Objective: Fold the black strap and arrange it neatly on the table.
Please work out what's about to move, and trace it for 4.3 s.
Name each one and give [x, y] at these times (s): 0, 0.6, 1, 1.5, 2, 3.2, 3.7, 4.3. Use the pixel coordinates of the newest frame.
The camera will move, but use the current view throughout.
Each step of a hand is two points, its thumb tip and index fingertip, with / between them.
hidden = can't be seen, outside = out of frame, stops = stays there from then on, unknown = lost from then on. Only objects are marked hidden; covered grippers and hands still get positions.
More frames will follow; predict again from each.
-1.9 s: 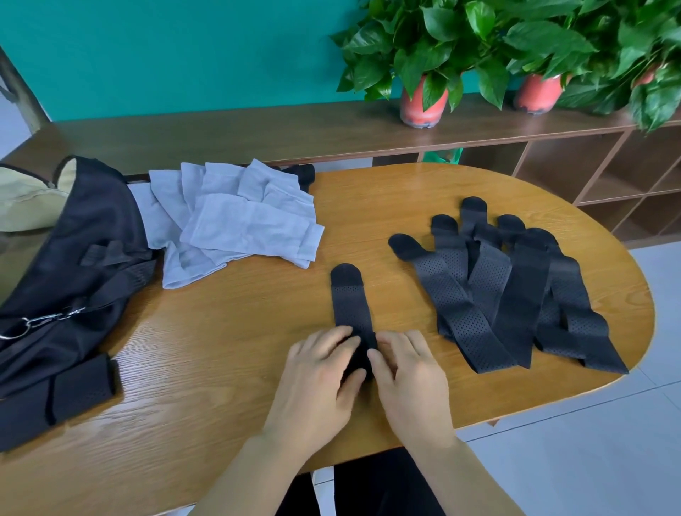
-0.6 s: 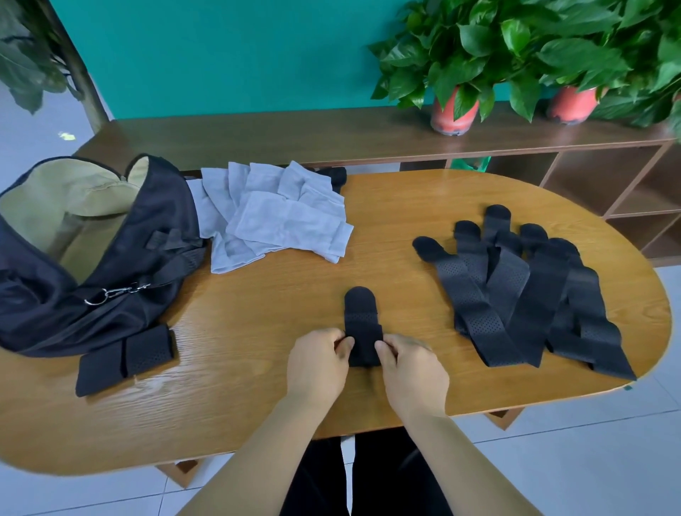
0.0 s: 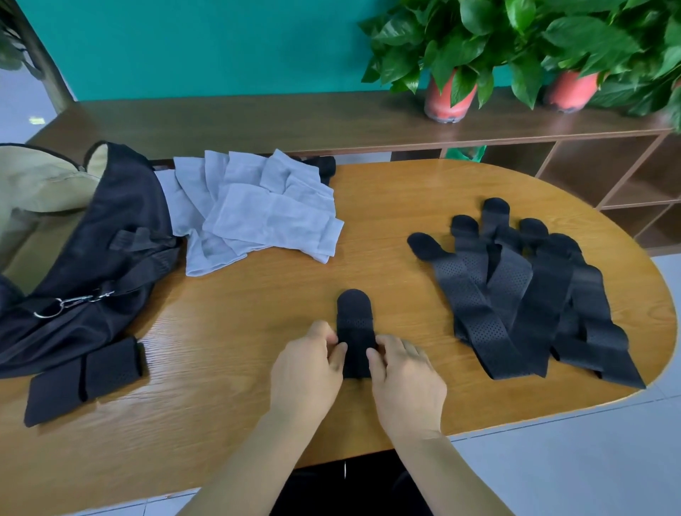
black elastic strap: [356, 338] [355, 342] [351, 345] [346, 331] [341, 334] [174, 338] [166, 346] [166, 346]
left hand: [344, 338]/[335, 339] [347, 400]/[360, 356] [337, 359]/[343, 343] [331, 327]/[329, 336] [334, 360]/[342, 348] [168, 367]/[182, 350] [417, 339]/[419, 326] [507, 371]/[496, 328]
right hand: [366, 361]/[375, 349] [368, 381]/[360, 342] [363, 354]/[360, 342] [359, 324]/[365, 314] [361, 359]/[352, 341] [207, 351]/[194, 331] [486, 295]/[474, 275] [507, 302]/[489, 270]

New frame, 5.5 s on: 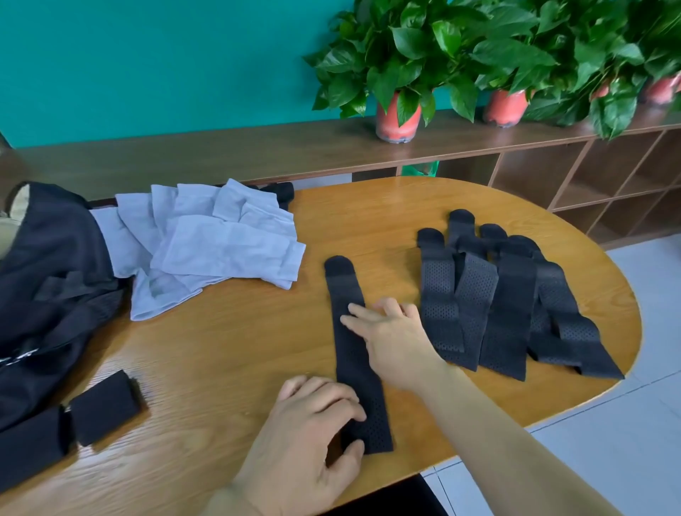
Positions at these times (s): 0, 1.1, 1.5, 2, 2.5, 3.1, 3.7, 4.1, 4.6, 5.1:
black elastic strap: [355, 356] [356, 340] [355, 336] [355, 364] [352, 345] [350, 339] [353, 364] [352, 348] [349, 343] [347, 340]
left hand: [366, 445]/[369, 424] [357, 384]/[348, 339] [349, 387]/[350, 363] [356, 444]/[355, 411] [344, 383]/[343, 366] [356, 385]/[344, 349] [347, 412]/[358, 368] [336, 369]/[329, 392] [337, 349]/[335, 361] [348, 383]/[353, 343]
right hand: [371, 331]/[340, 305] [376, 377]/[375, 344] [373, 370]/[375, 348] [370, 438]/[372, 396] [376, 373]/[380, 386] [371, 360]/[375, 345] [388, 420]/[367, 376] [367, 376]/[362, 357] [366, 351]/[364, 344] [363, 385]/[354, 348]

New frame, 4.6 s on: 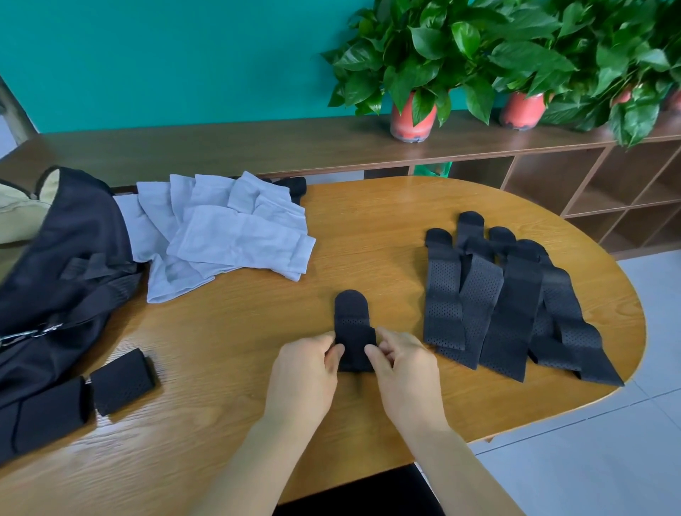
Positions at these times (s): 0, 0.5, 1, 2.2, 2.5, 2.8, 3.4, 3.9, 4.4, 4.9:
black elastic strap: [121, 381] [121, 381] [121, 381] [121, 381] [121, 381] [121, 381] [100, 377] [86, 379] [81, 388] [81, 388]
black elastic strap: [353, 335] [352, 333] [343, 381] [337, 358] [338, 358] [277, 358] [155, 359] [136, 363] stops
left hand: [341, 340]/[339, 352] [351, 374]/[357, 336] [333, 425]/[346, 375] [320, 382]/[318, 347] [324, 389]/[332, 361] [269, 414]/[269, 378] [120, 408]/[134, 382] [118, 428]/[133, 381] [288, 358]/[303, 326] [433, 315]/[451, 294]
right hand: [369, 344]/[368, 337] [365, 376]/[358, 341] [356, 429]/[347, 385] [349, 376]/[353, 344] [354, 404]/[347, 369] [291, 412]/[281, 377] [158, 370]/[149, 343] [148, 377]/[133, 333] [337, 329]/[323, 297] [470, 320]/[466, 293]

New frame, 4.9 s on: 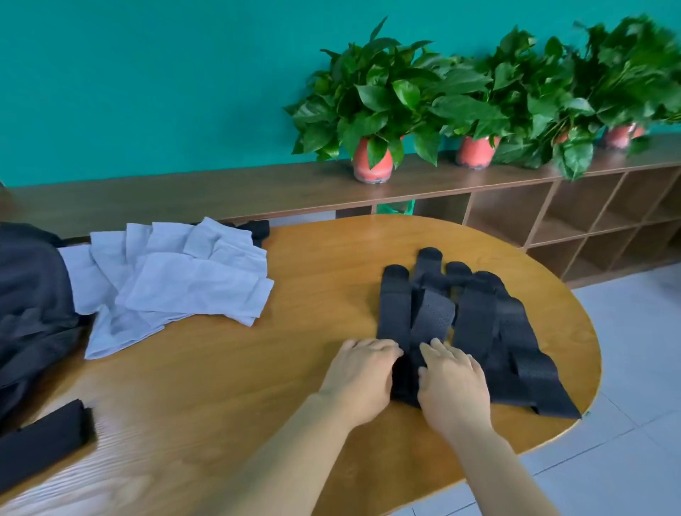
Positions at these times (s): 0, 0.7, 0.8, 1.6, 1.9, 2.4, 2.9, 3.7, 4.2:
black elastic strap: [395, 330] [325, 381] [321, 384] [320, 375] [319, 372] [311, 385] [316, 376] [318, 362] [320, 357]
left hand: [386, 354]/[405, 331] [316, 439]/[335, 419] [310, 449]/[328, 426] [305, 446]/[320, 424] [307, 444]/[322, 417] [284, 423]/[301, 407] [306, 467]/[309, 380] [310, 417]/[307, 377] [305, 407]/[312, 377]
right hand: [424, 357]/[420, 329] [395, 389]/[378, 365] [347, 412]/[323, 402] [339, 344]/[315, 315] [341, 340]/[330, 329] [356, 386]/[339, 353] [339, 473]/[316, 403] [328, 404]/[337, 371] [336, 410]/[329, 387]

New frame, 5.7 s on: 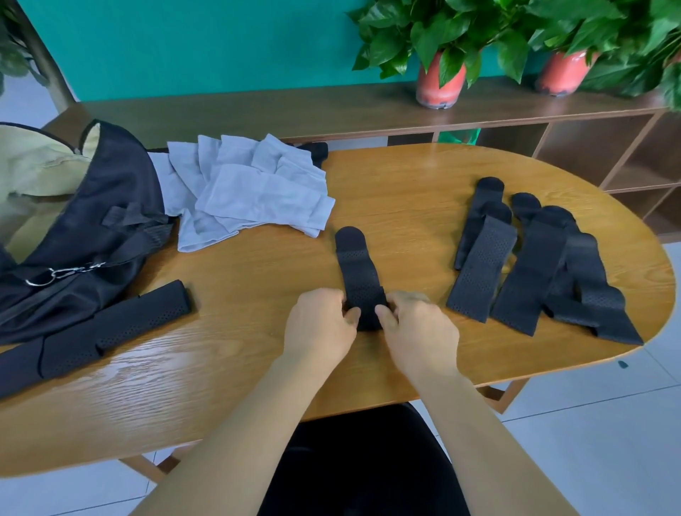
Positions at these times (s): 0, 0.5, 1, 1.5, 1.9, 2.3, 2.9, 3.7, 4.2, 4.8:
black elastic strap: [361, 282] [352, 278] [359, 302] [358, 291] [353, 289] [353, 291] [349, 310] [343, 293] [336, 295] [88, 356]
left hand: [357, 303]/[346, 315] [370, 323]/[368, 284] [349, 336]/[361, 312] [350, 299]/[339, 317] [344, 296]/[330, 315] [357, 317]/[355, 279] [344, 326]/[351, 297] [317, 290]/[317, 288] [334, 318]/[339, 293] [110, 374]/[113, 343]
right hand: [382, 297]/[389, 301] [376, 324]/[368, 303] [384, 350]/[370, 323] [378, 302]/[383, 317] [382, 294]/[384, 283] [372, 325]/[364, 297] [370, 340]/[364, 309] [369, 286]/[379, 266] [353, 324]/[350, 296] [144, 365]/[136, 333]

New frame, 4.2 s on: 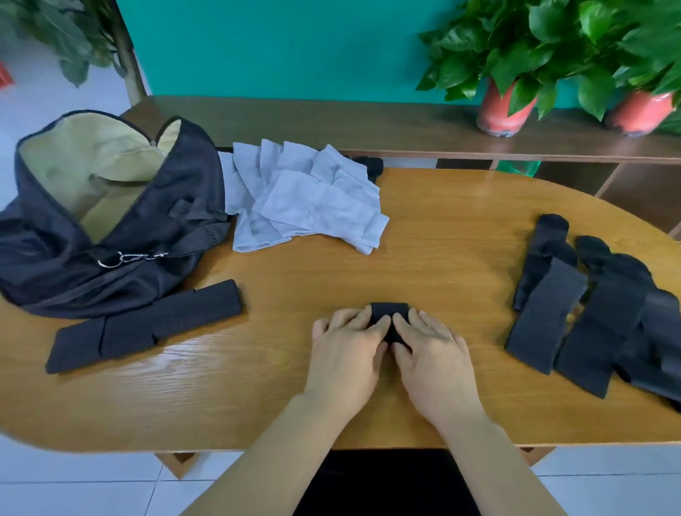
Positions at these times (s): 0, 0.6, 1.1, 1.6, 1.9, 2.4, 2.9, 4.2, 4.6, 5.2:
black elastic strap: [389, 319] [152, 349] [48, 339] [56, 343] [73, 334] [59, 339] hidden hidden hidden hidden
black elastic strap: [546, 310] [546, 310] [546, 310] [546, 310] [546, 310] [546, 310] [546, 310] [457, 314] [449, 315] [450, 309]
black elastic strap: [536, 260] [536, 260] [536, 260] [536, 260] [536, 260] [536, 260] [536, 260] [549, 301] [556, 301] [556, 301]
left hand: [382, 342]/[388, 316] [165, 368]/[170, 336] [58, 359]/[59, 324] [71, 365]/[73, 333] [88, 356]/[89, 318] [289, 326]/[299, 293] [474, 321]/[486, 299] [426, 352]/[435, 342] [435, 370]/[435, 352] [452, 374]/[445, 358]
right hand: [398, 350]/[398, 321] [196, 363]/[191, 329] [92, 360]/[92, 328] [93, 360]/[92, 344] [125, 344]/[115, 309] [323, 322]/[318, 292] [542, 328]/[532, 306] [545, 316]/[546, 294] [447, 346]/[430, 317] [458, 283]/[445, 259]

